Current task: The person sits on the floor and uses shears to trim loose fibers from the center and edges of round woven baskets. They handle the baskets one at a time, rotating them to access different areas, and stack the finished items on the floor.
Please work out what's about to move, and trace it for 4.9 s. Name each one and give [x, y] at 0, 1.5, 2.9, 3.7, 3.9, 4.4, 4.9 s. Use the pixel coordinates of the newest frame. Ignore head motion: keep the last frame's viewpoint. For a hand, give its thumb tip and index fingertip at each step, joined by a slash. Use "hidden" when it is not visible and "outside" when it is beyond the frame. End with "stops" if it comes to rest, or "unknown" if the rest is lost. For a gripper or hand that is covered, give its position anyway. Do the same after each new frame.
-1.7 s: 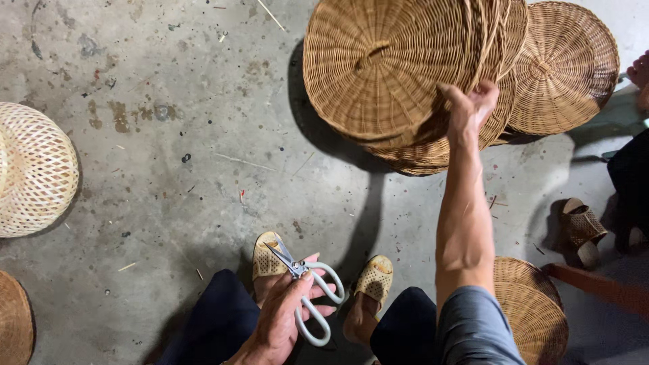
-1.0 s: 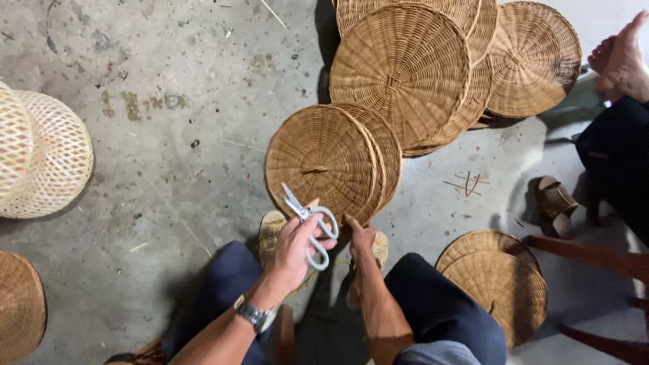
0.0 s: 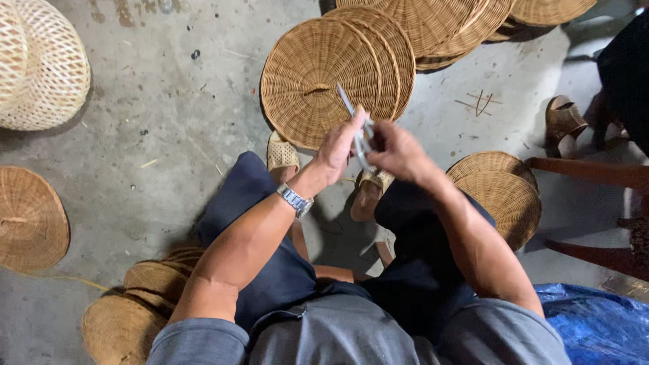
grey-handled shears: [359, 129] [483, 48] [413, 58] [459, 110] [467, 138] [465, 137] [472, 139]
round wicker lid with handle: [319, 85] [319, 85] [255, 35] [307, 123] [304, 172] [298, 197] [306, 191]
left hand: [358, 112]/[362, 130] [349, 130]/[361, 97] [220, 49]/[213, 26] [103, 129]/[111, 99] [122, 175]/[97, 134] [137, 217]/[69, 163] [145, 207]/[98, 156]
right hand: [366, 152]/[373, 134] [452, 68]/[474, 70] [413, 78]/[430, 73] [427, 125]/[418, 112] [421, 150]/[426, 136] [419, 149]/[434, 141] [425, 151]/[438, 136]

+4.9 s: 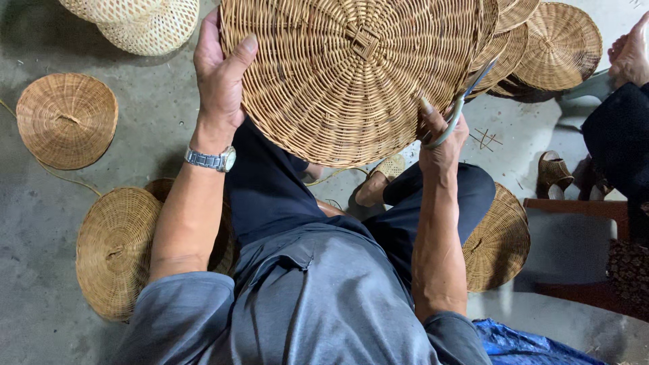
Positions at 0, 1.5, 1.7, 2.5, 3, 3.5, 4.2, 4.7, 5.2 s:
grey-handled shears: [459, 101] [393, 116] [398, 112] [400, 96] [406, 108] [397, 110] [424, 114] [437, 143] [451, 144]
round wicker lid with handle: [362, 42] [367, 58] [375, 68] [387, 73] [382, 80] [384, 83] [372, 78] [372, 45] [385, 62]
left hand: [252, 42]/[241, 4] [268, 41]/[281, 17] [275, 44]/[292, 23] [308, 58]/[322, 34] [285, 46]/[303, 32] [282, 46]/[297, 32] [267, 41]/[284, 30] [256, 45]/[267, 28] [266, 67]/[277, 22]
right hand: [427, 104]/[436, 103] [396, 132]/[409, 115] [405, 126]/[416, 109] [417, 107]/[423, 92] [409, 120]/[424, 107] [409, 121]/[418, 102] [425, 124]/[437, 125] [426, 142]/[418, 139] [436, 147]/[427, 134]

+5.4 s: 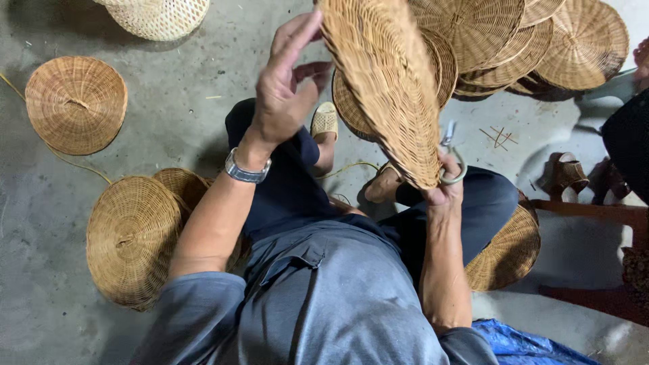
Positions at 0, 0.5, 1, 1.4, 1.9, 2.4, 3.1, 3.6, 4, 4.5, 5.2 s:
grey-handled shears: [449, 152] [464, 179] [475, 129] [455, 113] [435, 115] [434, 105] [516, 124] [441, 152] [460, 145] [505, 128] [518, 111]
round wicker lid with handle: [385, 81] [411, 107] [355, 119] [347, 122] [344, 120] [343, 122] [336, 121] [337, 88] [350, 64] [369, 83] [374, 92]
left hand: [325, 77]/[313, 26] [363, 62]/[371, 19] [392, 73]/[393, 26] [390, 77]/[392, 30] [389, 78]/[388, 28] [385, 73]/[395, 15] [393, 72]/[371, 39] outside outside [258, 32]/[267, 15] [262, 41]/[275, 38]
right hand: [441, 152]/[429, 139] [459, 160]/[456, 160] [476, 142]/[500, 130] [455, 129]/[478, 111] [434, 135]/[451, 130] [431, 123]/[463, 108] [478, 123]/[506, 122] [429, 152]/[425, 150] [432, 147]/[432, 134] [489, 126]/[480, 130] [500, 122]/[492, 107]

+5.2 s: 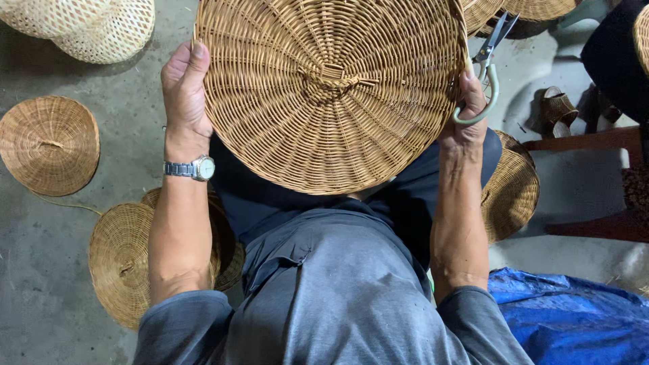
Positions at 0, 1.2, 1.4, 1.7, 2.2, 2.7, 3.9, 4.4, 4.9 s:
grey-handled shears: [484, 63] [396, 148] [444, 127] [469, 106] [484, 83] [395, 125] [363, 127] [374, 123] [371, 130]
round wicker lid with handle: [331, 74] [346, 24] [336, 22] [340, 33] [329, 34] [330, 32] [343, 44] [352, 58] [349, 67]
left hand: [199, 46]/[214, 39] [271, 122]/[259, 94] [260, 129]/[249, 101] [248, 148]/[250, 110] [241, 99]/[244, 79] [240, 110]/[240, 87] [263, 120]/[266, 100] [279, 124]/[285, 119] [274, 114]/[280, 103]
right hand: [467, 78]/[457, 64] [401, 170]/[382, 151] [411, 134]/[427, 118] [430, 119]/[439, 107] [461, 88]/[461, 86] [393, 135]/[383, 146] [369, 140]/[360, 154] [387, 129]/[380, 152] [378, 136]/[377, 159]

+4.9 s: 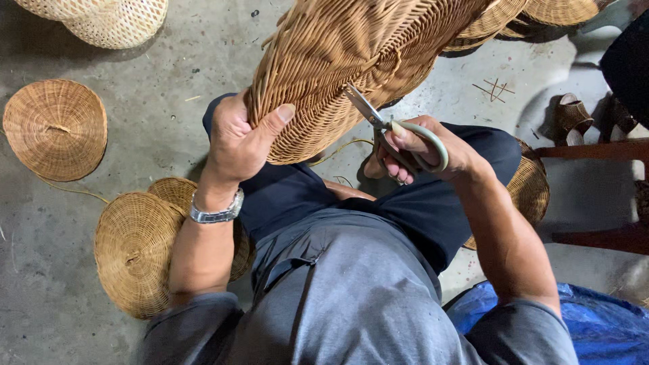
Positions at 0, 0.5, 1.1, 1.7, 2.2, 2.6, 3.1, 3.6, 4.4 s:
grey-handled shears: [385, 127] [376, 146] [367, 168] [361, 175] [357, 178] [354, 142] [356, 136] [359, 133] [365, 128]
round wicker lid with handle: [367, 61] [366, 81] [375, 108] [369, 124] [350, 96] [357, 82] [362, 74] [363, 73] [373, 62]
left hand: [287, 108]/[294, 97] [291, 102]/[298, 81] [317, 109]/[329, 90] [325, 88]/[338, 76] [303, 62]/[309, 13] [290, 55]/[297, 47] [289, 54]/[295, 46] [290, 56]/[296, 45] [287, 62]/[293, 45]
right hand: [393, 134]/[389, 157] [369, 153]/[377, 174] [367, 172]/[367, 194] [369, 178]/[352, 195] [353, 204]/[353, 193] [365, 159]/[353, 161] [364, 152]/[350, 155] [372, 144]/[350, 153] [387, 141]/[352, 149]

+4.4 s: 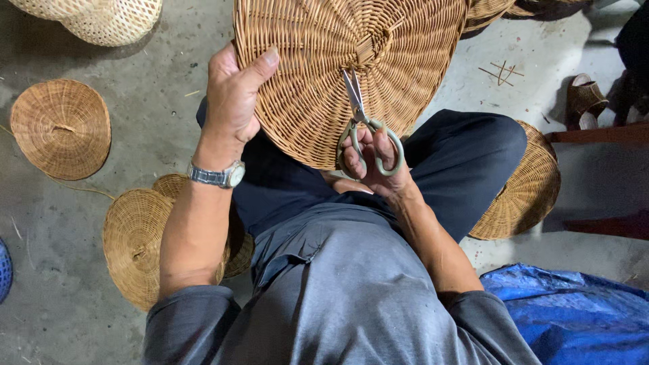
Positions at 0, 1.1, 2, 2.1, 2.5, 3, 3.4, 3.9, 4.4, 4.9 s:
grey-handled shears: [361, 120] [371, 119] [366, 127] [365, 129] [363, 148] [368, 125] [367, 124] [373, 123] [366, 125] [364, 133]
round wicker lid with handle: [364, 50] [377, 32] [370, 40] [367, 43] [363, 40] [368, 44] [368, 45] [375, 41] [373, 38] [385, 30]
left hand: [271, 56]/[276, 36] [275, 77]/[276, 61] [263, 89]/[264, 64] [263, 88]/[267, 69] [267, 68]/[273, 46] [270, 68]/[275, 49] [267, 70]/[273, 50] [254, 67]/[260, 46] [250, 94]/[257, 80] [243, 124]/[244, 108]
right hand: [384, 132]/[349, 142] [395, 141]/[359, 143] [388, 148]/[356, 147] [382, 157]/[358, 151] [361, 177]/[364, 172] [360, 150]/[353, 151] [361, 146]/[353, 145] [373, 148]/[362, 151] [365, 151]/[354, 151] [362, 161]/[351, 162]

